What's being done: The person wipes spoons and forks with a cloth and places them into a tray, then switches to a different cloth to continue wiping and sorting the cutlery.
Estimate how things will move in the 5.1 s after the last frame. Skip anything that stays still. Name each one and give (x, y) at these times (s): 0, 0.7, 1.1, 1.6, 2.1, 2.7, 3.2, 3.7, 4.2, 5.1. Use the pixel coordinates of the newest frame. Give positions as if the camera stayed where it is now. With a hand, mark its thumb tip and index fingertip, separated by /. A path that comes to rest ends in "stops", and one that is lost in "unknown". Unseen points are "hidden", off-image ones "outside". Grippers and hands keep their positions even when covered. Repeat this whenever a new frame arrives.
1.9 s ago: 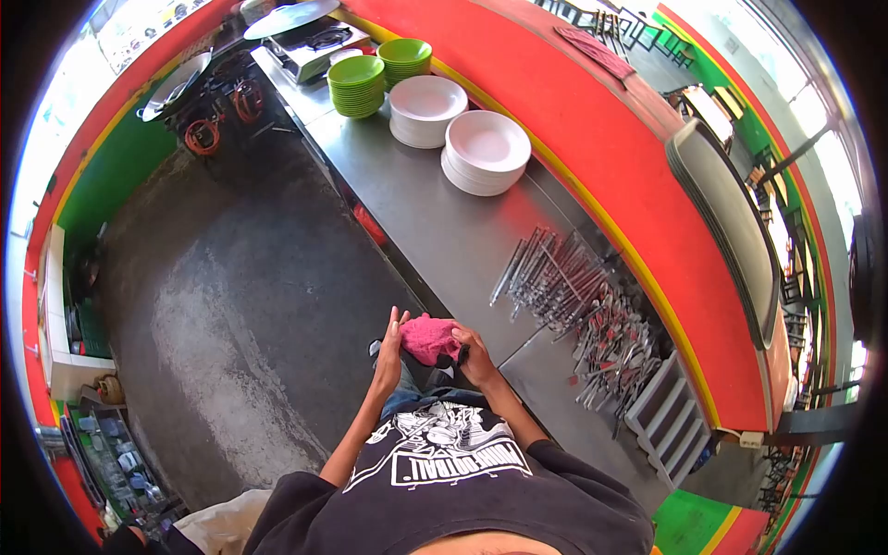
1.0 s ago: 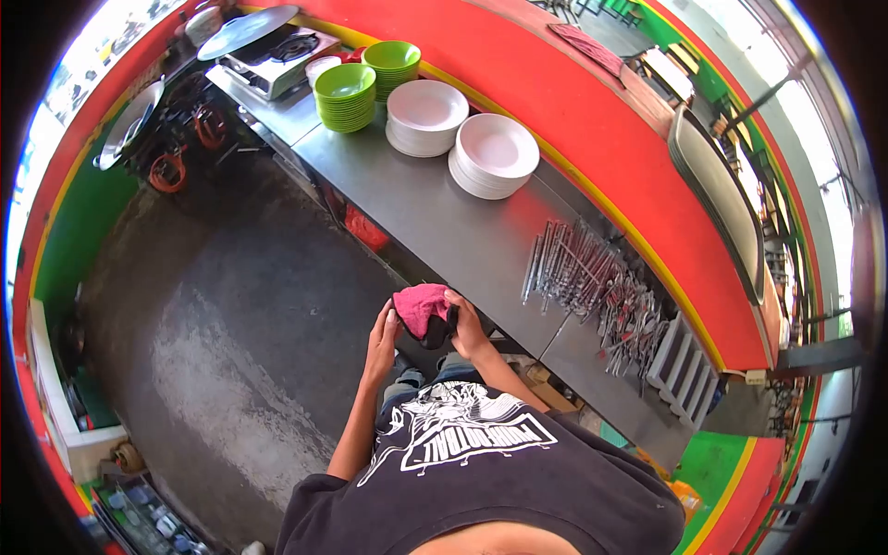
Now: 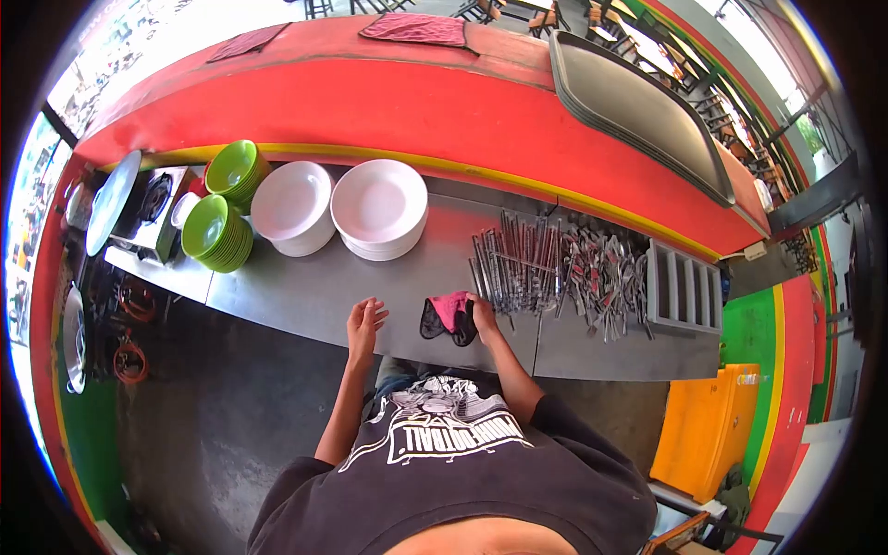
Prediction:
pink and black cloth: (448, 315) (431, 306) (425, 316) (427, 320) (437, 332) (515, 368) (610, 406) (637, 380) (671, 358) (685, 341)
left hand: (371, 302)/(376, 298) (370, 270)/(377, 272) (356, 256)/(357, 259) (360, 251)/(358, 251) (383, 292)/(390, 292) (471, 316)/(471, 311) (577, 381)/(567, 373) (611, 334)/(604, 330) (646, 335)/(640, 338) (636, 342)/(632, 344)
right hand: (469, 293)/(461, 297) (453, 288)/(441, 290) (452, 299)/(441, 301) (457, 305)/(441, 302) (469, 323)/(454, 317) (547, 366)/(533, 358) (631, 406)/(619, 393) (655, 383)/(646, 369) (688, 362)/(683, 348) (701, 334)/(690, 327)

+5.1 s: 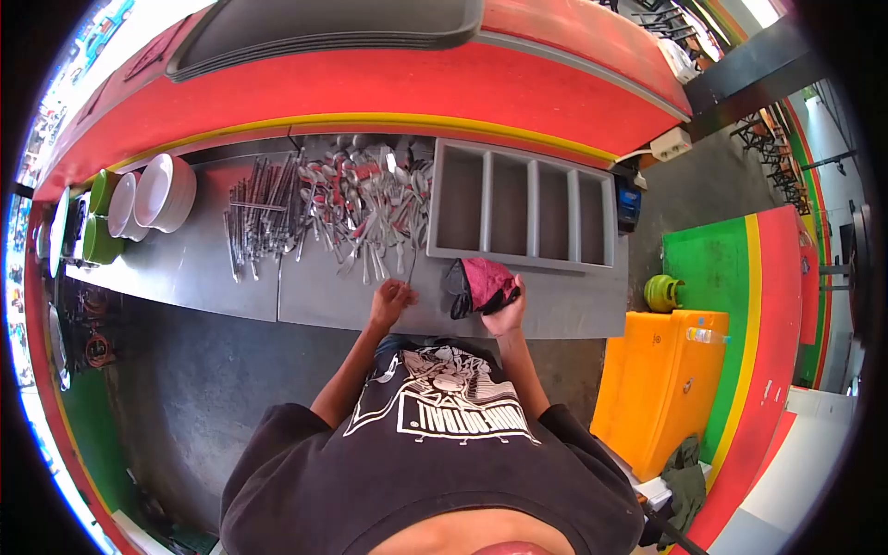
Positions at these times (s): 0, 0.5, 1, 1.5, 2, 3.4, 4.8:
pink and black cloth: (481, 286) (392, 259) (404, 242) (422, 230) (448, 250) (524, 265) (461, 258)
metal spoon: (412, 264) (389, 249) (395, 256) (387, 268) (400, 233) (474, 259) (449, 283)
left hand: (405, 285)/(406, 287) (379, 285)/(381, 277) (377, 285)/(384, 273) (364, 301)/(372, 286) (379, 281)/(383, 269) (454, 293)/(458, 295) (445, 308)/(439, 317)
right hand: (519, 275)/(495, 264) (381, 280)/(398, 251) (392, 250)/(418, 239) (415, 236)/(438, 230) (433, 262)/(460, 249) (517, 274)/(533, 263) (454, 269)/(474, 255)

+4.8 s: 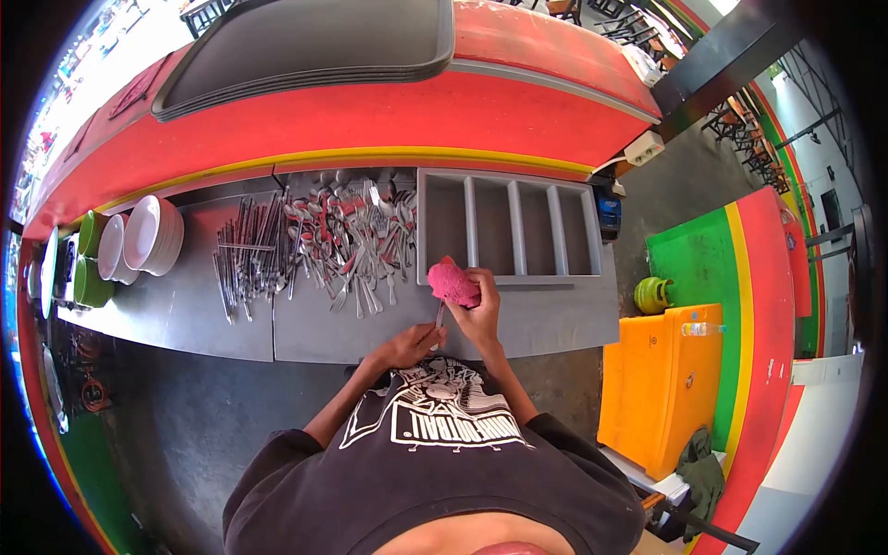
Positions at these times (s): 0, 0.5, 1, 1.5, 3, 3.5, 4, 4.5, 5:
pink and black cloth: (452, 283) (497, 260) (425, 314) (441, 285) (460, 311) (458, 311) (459, 308) (458, 308) (449, 305)
metal spoon: (443, 308) (433, 287) (414, 271) (424, 299) (436, 275) (442, 238) stops
metal spoon: hidden hidden hidden hidden hidden hidden hidden (399, 252) (398, 273)
left hand: (442, 333)/(436, 343) (423, 325)/(421, 335) (407, 304)/(415, 306) (420, 331)/(420, 339) (437, 276)/(441, 294) (426, 282)/(429, 292) (413, 272)/(412, 282) (398, 269)/(407, 277) (393, 295)/(403, 306)
right hand: (447, 294)/(465, 279) (491, 260)/(506, 258) (418, 328)/(434, 307) (435, 295)/(454, 283) (452, 318)/(467, 307) (452, 316)/(466, 307) (454, 313)/(468, 306) (452, 313)/(466, 306) (445, 311)/(457, 304)

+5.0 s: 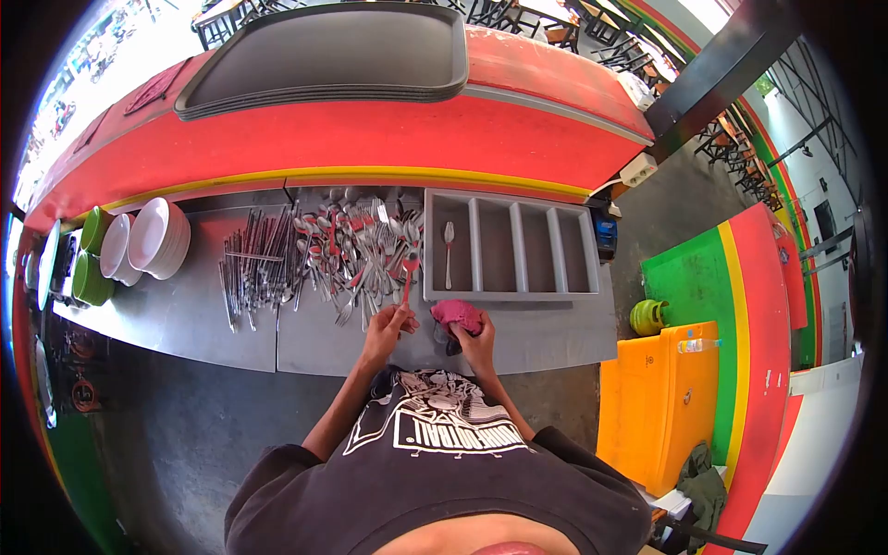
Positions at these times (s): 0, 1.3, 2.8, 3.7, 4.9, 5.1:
pink and black cloth: (455, 318) (476, 300) (457, 304) (500, 297) (444, 324) (464, 308)
metal spoon: (408, 284) (456, 310) (453, 291) (447, 277) (442, 302) (447, 324)
left hand: (403, 305)/(411, 317) (436, 347)/(430, 350) (436, 334)/(436, 334) (433, 321)/(437, 331) (423, 353)/(422, 353) (433, 365)/(433, 364)
right hand: (452, 323)/(463, 317) (466, 306)/(488, 300) (448, 312)/(467, 301) (497, 296)/(510, 285) (435, 325)/(448, 306) (453, 307)/(472, 291)

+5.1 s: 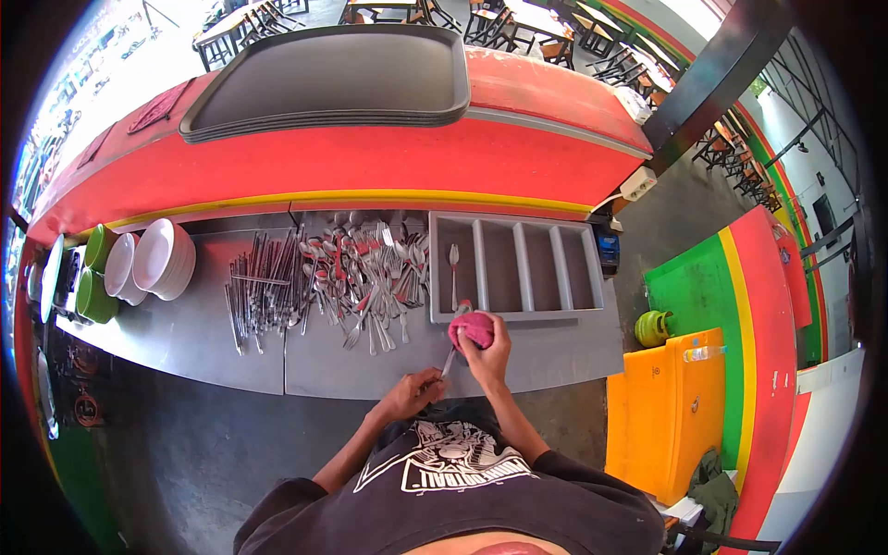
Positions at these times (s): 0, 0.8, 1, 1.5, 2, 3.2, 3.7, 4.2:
pink and black cloth: (472, 330) (523, 324) (484, 374) (516, 376) (540, 354) (538, 393) (544, 383) (540, 375)
metal spoon: (455, 345) (461, 312) (481, 304) (501, 337) (524, 381) (555, 356) (554, 351) (517, 331)
left hand: (442, 386)/(442, 386) (463, 362)/(467, 357) (478, 362)/(482, 346) (496, 397)/(498, 393) (519, 409)/(518, 406) (536, 399)/(539, 403) (546, 396)/(542, 392) (520, 369)/(519, 369)
right hand: (460, 329)/(479, 313) (513, 329)/(534, 310) (480, 391)/(488, 365) (511, 385)/(518, 361) (535, 353)/(545, 335) (550, 377)/(534, 381) (547, 373)/(542, 378) (542, 365)/(539, 367)

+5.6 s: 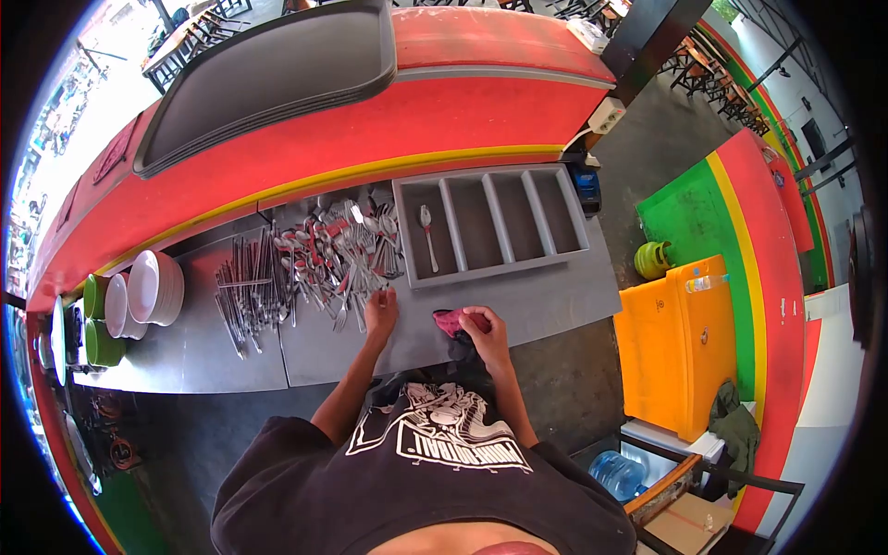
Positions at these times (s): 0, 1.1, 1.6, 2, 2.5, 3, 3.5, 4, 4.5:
pink and black cloth: (455, 329) (454, 316) (444, 305) (416, 296) (430, 292) (449, 285) (486, 278) (429, 314) (443, 297)
metal spoon: hidden hidden (384, 248) (413, 262) (432, 281) (435, 308) (446, 319) (424, 270) (446, 286)
left hand: (391, 288)/(389, 296) (385, 254)/(383, 255) (380, 289)/(385, 291) (406, 319)/(410, 305) (419, 327)/(422, 321) (421, 337)/(421, 335) (416, 351)/(417, 349) (410, 316)/(413, 307) (423, 330)/(424, 324)
right hand: (462, 318)/(465, 313) (475, 300)/(479, 294) (459, 294)/(460, 277) (412, 315)/(416, 287) (423, 301)/(434, 276) (440, 288)/(458, 266) (485, 269)/(501, 260) (424, 321)/(435, 295) (434, 298)/(452, 277)

